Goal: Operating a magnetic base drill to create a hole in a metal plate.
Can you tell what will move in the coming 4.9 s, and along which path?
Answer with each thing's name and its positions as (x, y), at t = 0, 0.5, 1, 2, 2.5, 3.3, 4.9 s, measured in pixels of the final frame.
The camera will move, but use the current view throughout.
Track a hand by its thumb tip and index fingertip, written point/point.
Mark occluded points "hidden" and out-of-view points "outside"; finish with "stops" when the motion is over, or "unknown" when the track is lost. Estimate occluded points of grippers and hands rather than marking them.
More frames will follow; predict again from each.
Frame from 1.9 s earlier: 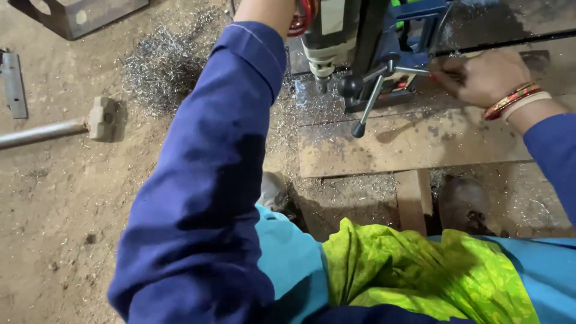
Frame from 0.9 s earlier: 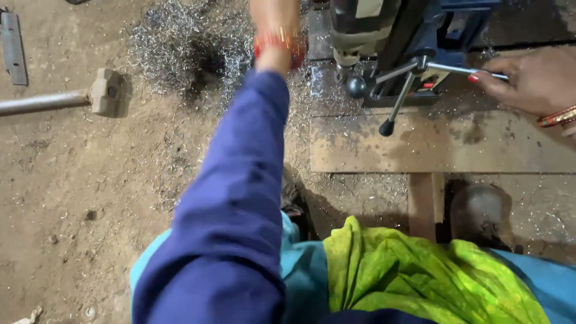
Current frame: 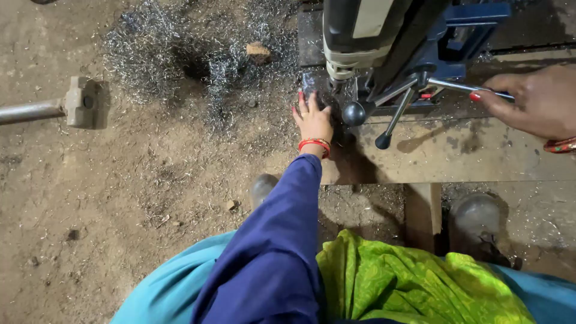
left hand: (321, 116)/(327, 105) (325, 116)/(329, 112) (320, 117)/(324, 116) (315, 119)/(323, 108) (320, 122)/(330, 111) (282, 92)/(279, 99) (375, 14)/(362, 11)
right hand: (479, 101)/(496, 88) (483, 106)/(489, 88) (483, 105)/(489, 86) (480, 103)/(490, 85) (481, 105)/(490, 87) (482, 100)/(497, 84) (459, 110)/(474, 116)

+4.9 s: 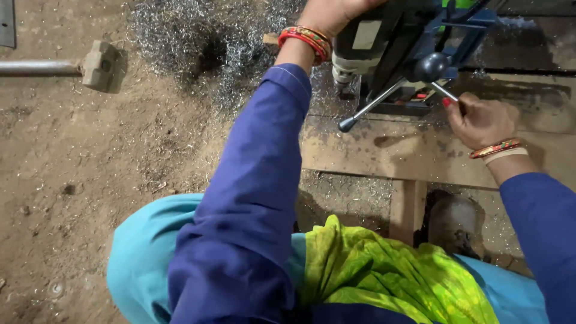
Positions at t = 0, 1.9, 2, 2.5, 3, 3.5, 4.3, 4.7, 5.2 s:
blue and grey magnetic drill with three-spoke feed handle: (400, 45) (394, 50) (394, 49) (394, 46) (392, 46) (401, 37) (414, 15) stops
right hand: (446, 103)/(459, 112) (457, 96)/(477, 96) (457, 92)/(478, 87) (458, 87)/(482, 81) (466, 88)/(481, 76) (497, 62)/(479, 70) (432, 82)/(440, 48) (427, 88)/(442, 42) (408, 92)/(428, 55)

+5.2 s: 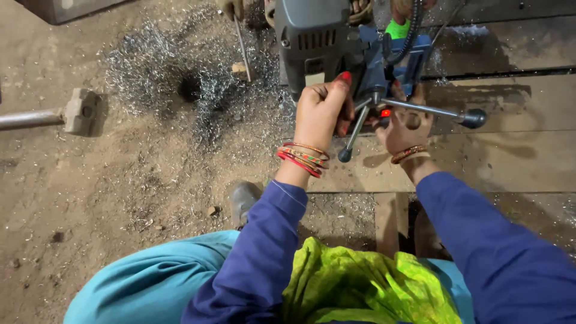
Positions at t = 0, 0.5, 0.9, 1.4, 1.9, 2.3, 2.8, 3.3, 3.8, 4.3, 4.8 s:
blue and grey magnetic drill with three-spoke feed handle: (360, 61) (353, 74) (357, 84) (354, 83) (355, 83) (354, 83) (377, 88) (358, 88) (357, 82) (349, 73) (348, 75)
left hand: (342, 78)/(347, 112) (337, 71)/(343, 106) (341, 82)/(338, 95) (324, 134)/(306, 130) (328, 134)/(313, 133) (332, 131)/(316, 129) (373, 98)/(357, 88) (333, 97)/(325, 96) (337, 81)/(327, 72) (316, 134)/(304, 130) (312, 129)/(309, 129)
right hand: (374, 122)/(385, 90) (444, 111)/(441, 106) (443, 100)/(441, 112) (439, 97)/(447, 109) (443, 97)/(451, 107) (446, 88)/(454, 110) (425, 122)/(411, 144) (387, 134)/(369, 154) (472, 106)/(443, 113) (522, 61)/(478, 80) (549, 70)/(474, 94)

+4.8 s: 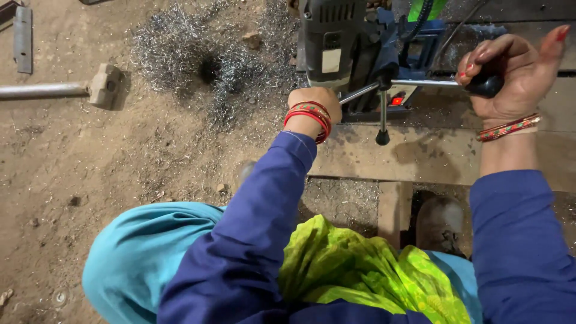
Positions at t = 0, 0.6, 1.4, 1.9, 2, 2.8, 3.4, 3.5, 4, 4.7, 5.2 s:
left hand: (331, 105)/(327, 106) (350, 110)/(333, 120) (352, 103)/(339, 111) (353, 104)/(343, 111) (354, 104)/(343, 109) (350, 107)/(339, 115) stops
right hand: (567, 50)/(491, 75) (542, 45)/(489, 77) (507, 38)/(481, 69) (506, 38)/(476, 66) (506, 40)/(477, 68) (505, 43)/(476, 69) (505, 38)/(476, 65) (504, 37)/(476, 62) (499, 34)/(475, 64) (499, 34)/(477, 62) (504, 30)/(478, 62)

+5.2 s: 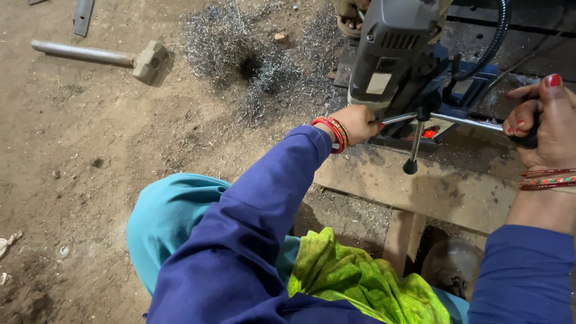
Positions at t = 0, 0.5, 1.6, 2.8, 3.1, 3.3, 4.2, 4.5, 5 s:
left hand: (382, 127)/(369, 130) (382, 126)/(368, 131) (380, 129)/(366, 133) (380, 131)/(366, 136) (380, 135)/(365, 134) stops
right hand: (555, 80)/(521, 106) (552, 82)/(520, 105) (549, 84)/(516, 104) (527, 107)/(511, 118) (518, 122)/(513, 122) (512, 126)/(501, 105) (546, 85)/(514, 107) stops

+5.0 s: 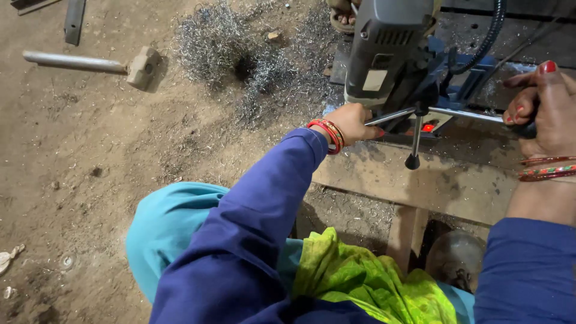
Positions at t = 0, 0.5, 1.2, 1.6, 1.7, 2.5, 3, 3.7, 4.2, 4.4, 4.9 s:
right hand: (548, 71)/(517, 93) (547, 73)/(518, 92) (544, 72)/(517, 92) (542, 71)/(514, 93) (543, 73)/(514, 92) (552, 72)/(518, 90) (548, 67)/(520, 89) (528, 73)/(509, 86) (486, 99)/(480, 112) (486, 111)/(486, 126) (476, 118)/(472, 133)

